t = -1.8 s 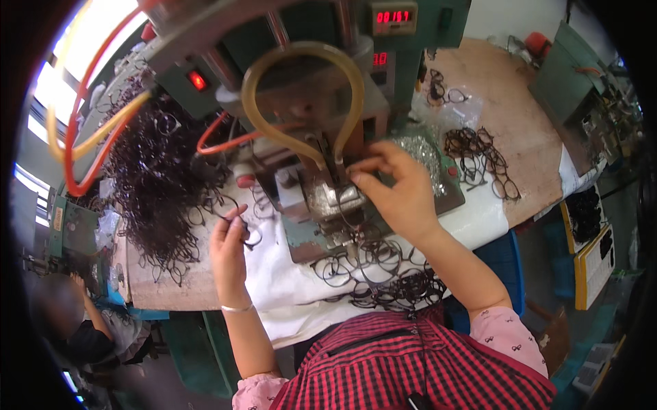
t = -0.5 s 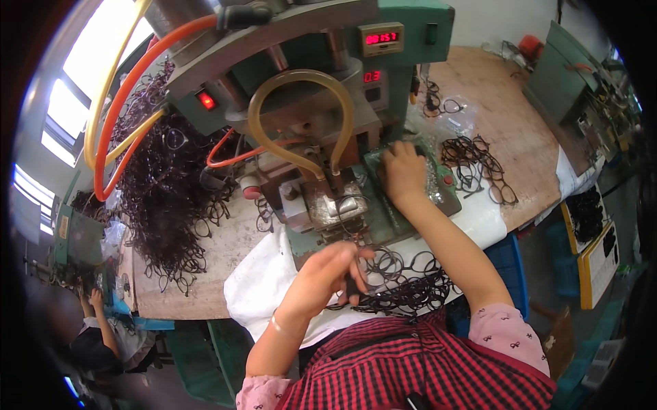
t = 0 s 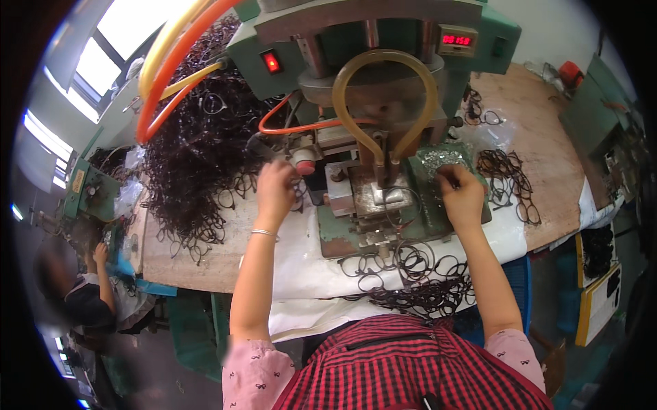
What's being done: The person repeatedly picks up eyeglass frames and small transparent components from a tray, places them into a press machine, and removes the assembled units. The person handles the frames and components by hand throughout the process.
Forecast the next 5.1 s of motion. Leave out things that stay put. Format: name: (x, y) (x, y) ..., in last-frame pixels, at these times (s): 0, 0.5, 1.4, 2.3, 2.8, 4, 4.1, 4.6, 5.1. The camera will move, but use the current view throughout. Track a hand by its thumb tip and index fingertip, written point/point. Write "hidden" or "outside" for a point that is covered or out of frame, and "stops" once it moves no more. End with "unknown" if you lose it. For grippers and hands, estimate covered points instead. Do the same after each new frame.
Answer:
dark eyeglass frame: hidden (268, 195) (289, 161) (393, 221) (393, 221) (394, 236) (388, 238) (238, 188) (394, 228)
left hand: (289, 181)/(293, 175) (258, 179)/(260, 179) (289, 168)/(267, 159) (396, 246)/(396, 253) (387, 255)/(394, 252) (411, 226)/(413, 234) (399, 235)/(403, 245) (264, 180)/(284, 146) (389, 220)/(419, 240)
right hand: (443, 180)/(443, 174) (412, 181)/(411, 171) (384, 189)/(399, 159) (458, 183)/(461, 180) (443, 182)/(441, 171) (392, 185)/(402, 145) (384, 186)/(395, 142) (405, 208)/(399, 162) (453, 180)/(457, 175)

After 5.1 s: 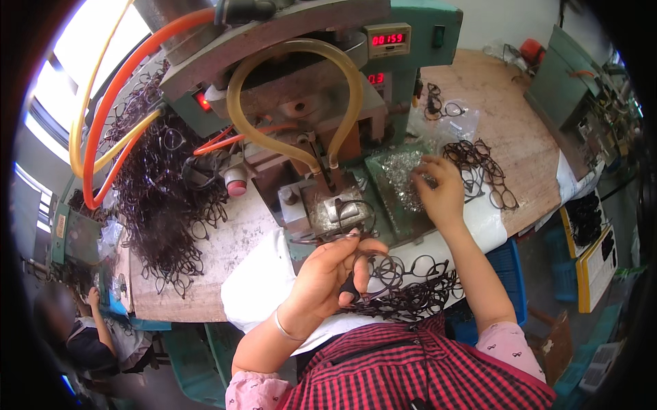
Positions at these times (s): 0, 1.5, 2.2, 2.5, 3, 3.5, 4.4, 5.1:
dark eyeglass frame: hidden (234, 213) (353, 235) (354, 226) (364, 236) (364, 236) hidden hidden
dark eyeglass frame: hidden hidden hidden hidden hidden (222, 227) (347, 233) (360, 243)
left hand: (350, 233)/(384, 249) (235, 212)/(230, 212) (360, 264)/(362, 262) (370, 255)/(367, 252) (214, 226)/(208, 222) (222, 230)/(221, 235) (340, 265)/(338, 263) (338, 281)/(350, 277)
right hand: (417, 179)/(421, 174) (354, 192)/(352, 167) (417, 193)/(420, 183) (420, 180)/(422, 176) (422, 187)/(421, 178) (428, 207)/(425, 198) (411, 196)/(411, 182) (429, 185)/(428, 177)

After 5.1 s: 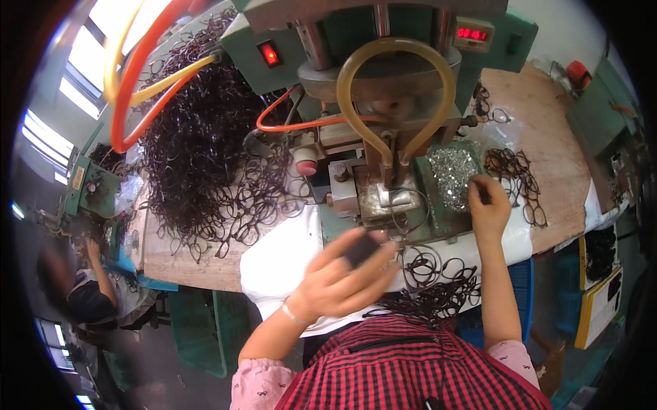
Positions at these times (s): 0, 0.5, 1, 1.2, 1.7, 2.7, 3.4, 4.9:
dark eyeglass frame: hidden (265, 193) (257, 197) (254, 183) (404, 222) (407, 229) (407, 229) hidden
dark eyeglass frame: hidden hidden hidden hidden hidden (254, 185) (261, 202) (408, 230)
left hand: (377, 268)/(391, 266) (272, 206)/(272, 202) (260, 198)/(256, 196) (263, 186)/(246, 183) (403, 249)/(406, 252) (255, 192)/(256, 191) (261, 195)/(247, 187) (298, 186)/(303, 178)
right hand: (472, 186)/(473, 178) (474, 193)/(477, 187) (400, 180)/(413, 148) (394, 186)/(410, 145) (464, 192)/(468, 185) (460, 185)/(460, 178) (399, 185)/(414, 142) (453, 173)/(453, 165)

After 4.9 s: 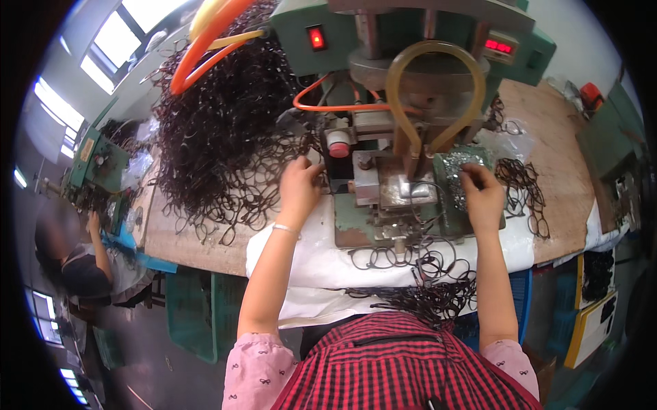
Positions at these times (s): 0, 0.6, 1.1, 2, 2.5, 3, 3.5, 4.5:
dark eyeglass frame: (304, 159) (261, 170) (350, 190) (425, 223) (425, 223) (425, 223) hidden hidden
dark eyeglass frame: hidden hidden hidden hidden (291, 151) (264, 179) (412, 220) (408, 223)
left hand: (314, 176)/(319, 168) (261, 176)/(261, 171) (352, 195)/(348, 197) (306, 190)/(303, 185) (295, 153)/(294, 148) (259, 176)/(256, 163) (398, 243)/(405, 242) (412, 253)/(405, 226)
right hand: (466, 177)/(466, 170) (427, 177)/(436, 145) (441, 195)/(450, 171) (480, 196)/(482, 189) (478, 206)/(479, 200) (420, 180)/(432, 153) (462, 192)/(466, 178) (475, 182)/(476, 176)

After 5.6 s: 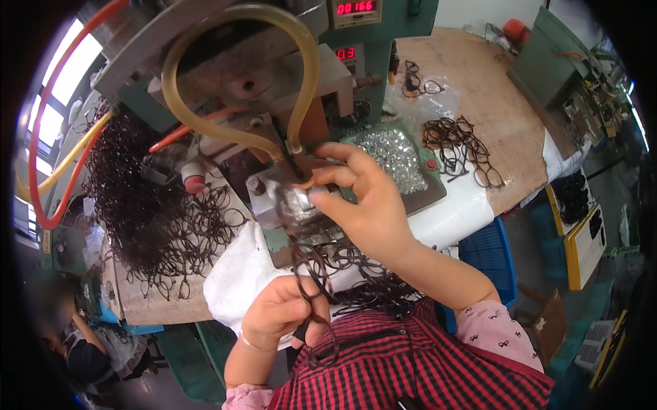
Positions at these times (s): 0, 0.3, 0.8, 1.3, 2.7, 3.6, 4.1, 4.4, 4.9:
dark eyeglass frame: (313, 297) (335, 233) (158, 186) (338, 232) (338, 230) hidden hidden hidden hidden
dark eyeglass frame: hidden hidden hidden hidden (191, 222) (310, 250) (327, 238) (330, 238) (309, 232)
left hand: (302, 298)/(323, 305) (322, 234)/(347, 247) (162, 197)/(158, 176) (328, 223)/(350, 242) (195, 222)/(191, 222) (311, 254)/(312, 252) (325, 223)/(349, 243) (323, 232)/(336, 245) (349, 334)/(356, 311)
right hand: (316, 196)/(321, 153) (375, 177)/(377, 161) (312, 193)/(312, 181) (410, 189)/(415, 180) (405, 192)/(404, 182) (365, 194)/(364, 160) (401, 159)/(406, 154) (407, 163)/(407, 157) (418, 156)/(415, 151)

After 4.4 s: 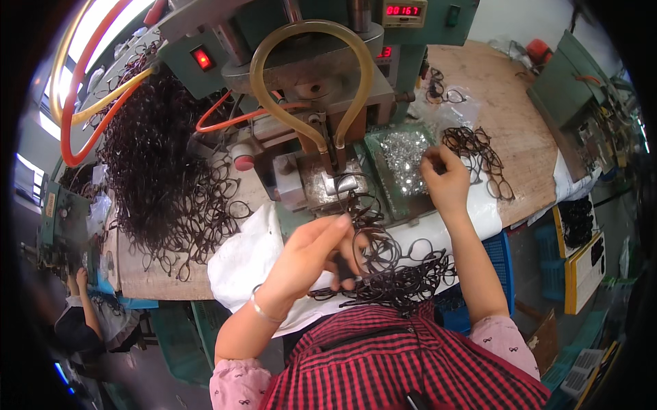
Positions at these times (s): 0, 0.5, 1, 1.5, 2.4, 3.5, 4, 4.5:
dark eyeglass frame: (357, 217) (338, 210) (338, 210) hidden hidden hidden hidden hidden
dark eyeglass frame: hidden hidden (210, 195) (206, 191) (359, 218) (358, 222) hidden hidden
dark eyeglass frame: hidden hidden hidden hidden hidden (220, 214) (262, 211) (347, 208)
left hand: (343, 217)/(353, 232) (356, 322)/(364, 301) (220, 205)/(221, 195) (208, 184)/(206, 182) (339, 260)/(342, 251) (210, 207)/(207, 207) (271, 221)/(268, 210) (353, 238)/(352, 244)
right hand: (425, 163)/(426, 158) (436, 158)/(434, 153) (359, 165)/(363, 142) (338, 187)/(343, 144) (420, 163)/(420, 157) (350, 172)/(361, 135) (369, 188)/(371, 156) (419, 162)/(419, 157)

